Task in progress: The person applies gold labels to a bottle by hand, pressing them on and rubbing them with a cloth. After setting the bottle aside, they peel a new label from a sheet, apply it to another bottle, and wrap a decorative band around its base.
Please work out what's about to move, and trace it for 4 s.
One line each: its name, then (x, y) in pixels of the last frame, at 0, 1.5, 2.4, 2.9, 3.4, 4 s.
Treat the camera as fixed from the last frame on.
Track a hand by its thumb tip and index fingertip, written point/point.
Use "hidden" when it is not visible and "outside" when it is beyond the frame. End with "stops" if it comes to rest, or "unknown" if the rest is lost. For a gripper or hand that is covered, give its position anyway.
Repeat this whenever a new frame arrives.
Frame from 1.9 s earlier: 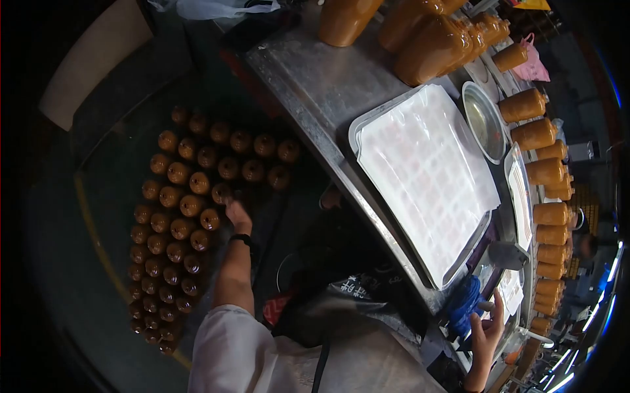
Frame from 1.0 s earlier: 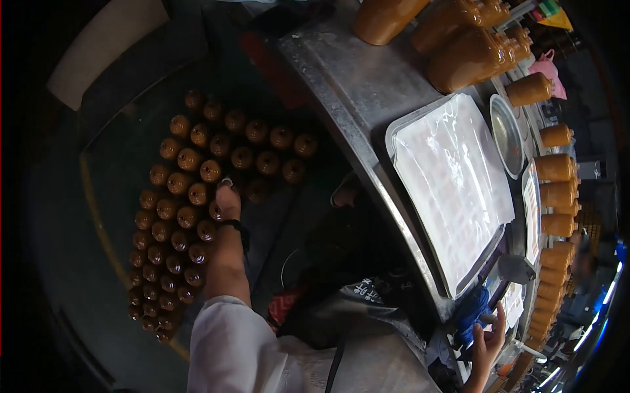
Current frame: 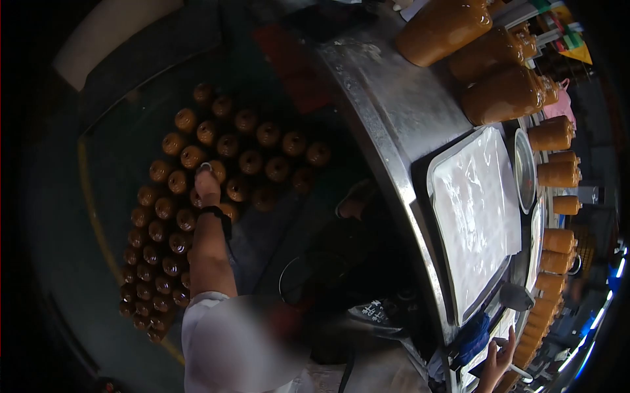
left hand: (210, 172)/(209, 170) (250, 196)/(246, 184) (255, 195)/(257, 186) (244, 211)/(240, 201) (218, 217)/(215, 210) (220, 216)/(216, 209)

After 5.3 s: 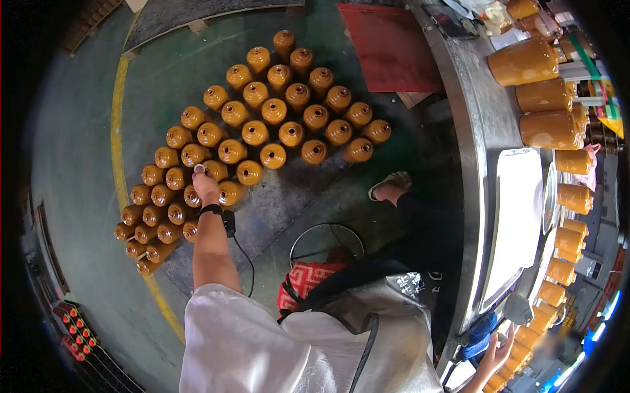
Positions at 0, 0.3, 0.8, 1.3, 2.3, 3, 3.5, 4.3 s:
translucent white cover sheet: (517, 218) (517, 218) (517, 218) (517, 218) (517, 218) (517, 218) (517, 218) (510, 231)
small dark blue squeegee: hidden hidden hidden hidden hidden (469, 372) (455, 379) (457, 375)
left hand: (208, 172)/(203, 168) (209, 170)/(202, 169) (252, 178)/(243, 173) (272, 153)/(270, 147) (267, 152)/(267, 146) (505, 301)/(519, 292) (488, 311)/(496, 307) (489, 312)/(496, 312)
right hand: (497, 334)/(513, 325) (497, 336)/(513, 325) (499, 335)/(514, 325) (488, 350)/(504, 343) (490, 347)/(507, 339) (489, 356)/(500, 348) (472, 367)/(482, 361) (473, 364)/(481, 358)

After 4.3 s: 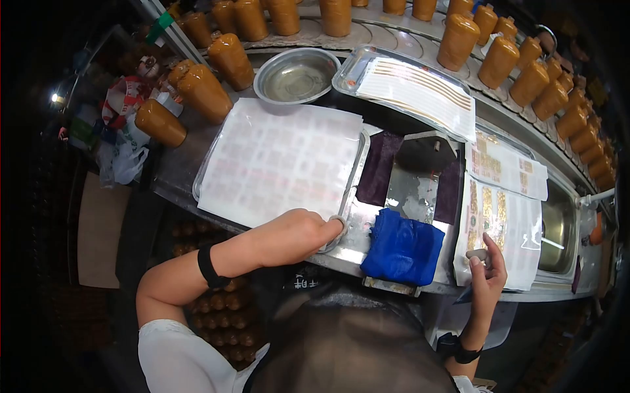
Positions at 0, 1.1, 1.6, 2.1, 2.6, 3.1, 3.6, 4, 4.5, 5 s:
translucent white cover sheet: (282, 162) (303, 132) (291, 131) (280, 91) (495, 107) (537, 336) hidden hidden hidden hidden
amber ceramic bottle: (160, 123) (160, 123) (160, 123) (160, 123) (160, 123) (160, 123) (160, 123) (160, 123) (160, 123) (170, 134)
small dark blue squeegee: (465, 295) (468, 288) (472, 286) (470, 295) (487, 310) (499, 320) (507, 327) hidden hidden hidden
left hand: (320, 241)/(327, 230) (275, 87)/(280, 68) (263, 153)/(276, 140) (218, 100)/(220, 95) (495, 245)/(521, 200) (504, 326)/(549, 291) (415, 224)/(441, 208) (416, 245)/(459, 266) (402, 286)/(402, 235) (168, 101)/(138, 108)
right hand: (474, 261)/(485, 237) (478, 254)/(488, 229) (480, 253)/(490, 230) (478, 261)/(490, 235) (439, 266)/(513, 198) (529, 350)/(529, 346) (524, 312)/(526, 310) (447, 256)/(450, 263) (396, 238)/(406, 234) (428, 226)/(437, 201)

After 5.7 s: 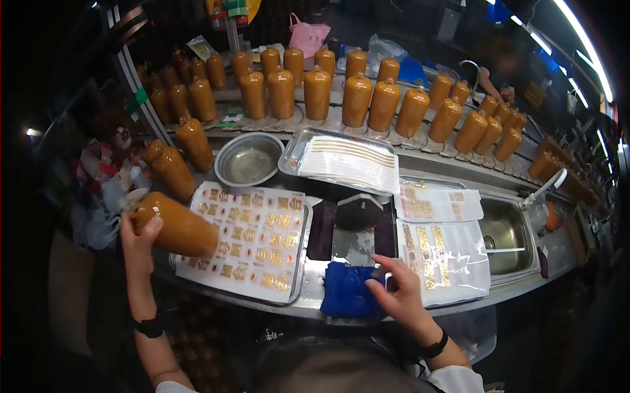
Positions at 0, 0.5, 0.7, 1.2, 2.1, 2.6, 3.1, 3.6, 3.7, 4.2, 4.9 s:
amber ceramic bottle: (175, 226) (366, 278) (365, 272) (362, 259) (359, 254) stops
amber ceramic bottle: (180, 102) (180, 102) (180, 102) (180, 102) (180, 102) (283, 97) (284, 93) (171, 187) (185, 179) (365, 104) (315, 87)
amber ceramic bottle: (253, 95) (253, 95) (253, 95) (253, 95) (357, 97) (373, 99) (394, 104) (409, 109) (407, 106) (429, 112) (405, 114)
left hand: (154, 220)/(146, 196) (386, 255)/(366, 239) (383, 249)/(366, 234) (366, 232)/(344, 208) (255, 115)/(239, 112) (287, 74)/(279, 76) (283, 70)/(281, 72) (145, 151)/(147, 148) (159, 143)/(161, 139) (371, 80)/(364, 80) (417, 142)/(404, 97)
right hand: (370, 283)/(375, 256) (366, 321)/(398, 273) (369, 315)/(397, 265) (373, 309)/(363, 271) (346, 89)/(368, 77) (371, 98)/(391, 91) (395, 103)/(414, 95) (413, 104)/(434, 98) (411, 101)/(432, 95) (437, 117)/(451, 100) (411, 118)/(410, 93)

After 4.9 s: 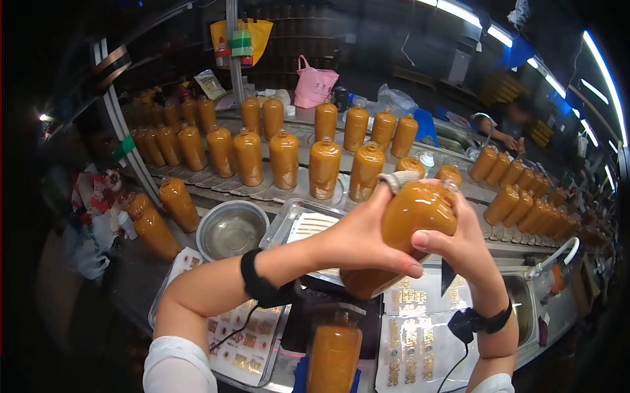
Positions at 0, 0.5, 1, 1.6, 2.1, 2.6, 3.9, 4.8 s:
amber ceramic bottle: (404, 236) (124, 253) (124, 245) (119, 245) stops
amber ceramic bottle: (408, 169) (350, 175) (377, 180) (409, 188) (237, 247) (112, 276) (103, 280) (103, 280)
amber ceramic bottle: (285, 160) (285, 160) (285, 160) (285, 160) (285, 160) (350, 171) (365, 194) (132, 271)
left hand: (417, 268)/(411, 190) (132, 252)/(109, 222) (130, 241)/(110, 240) (110, 247)/(93, 241) (260, 295)/(213, 213) (125, 279)/(99, 273) (151, 300)/(133, 270) (141, 269)/(113, 259)
right hand: (413, 236)/(421, 185) (344, 167)/(380, 145) (370, 168)/(396, 160) (407, 175)/(432, 164) (235, 279)/(236, 200) (345, 159)/(375, 139) (370, 186)/(391, 161) (356, 333)/(363, 291)

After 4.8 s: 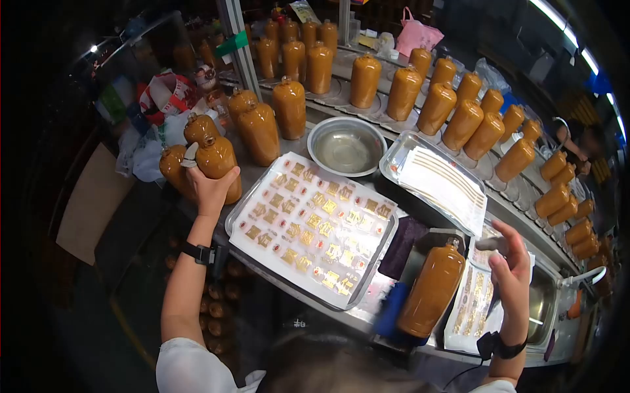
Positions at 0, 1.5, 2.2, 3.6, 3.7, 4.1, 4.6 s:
amber ceramic bottle: (219, 169) (228, 183) stops
gold label decal: hidden hidden (347, 157) (464, 275) stops
left hand: (234, 167)/(198, 153) (290, 155)/(288, 145) (335, 141)/(335, 127) (466, 264)/(469, 253) (463, 265)/(469, 251) (468, 267)/(471, 253) (469, 267)/(473, 252)
right hand: (489, 257)/(495, 224) (479, 298)/(483, 280) (471, 297)/(475, 281) (450, 300)/(466, 275) stops

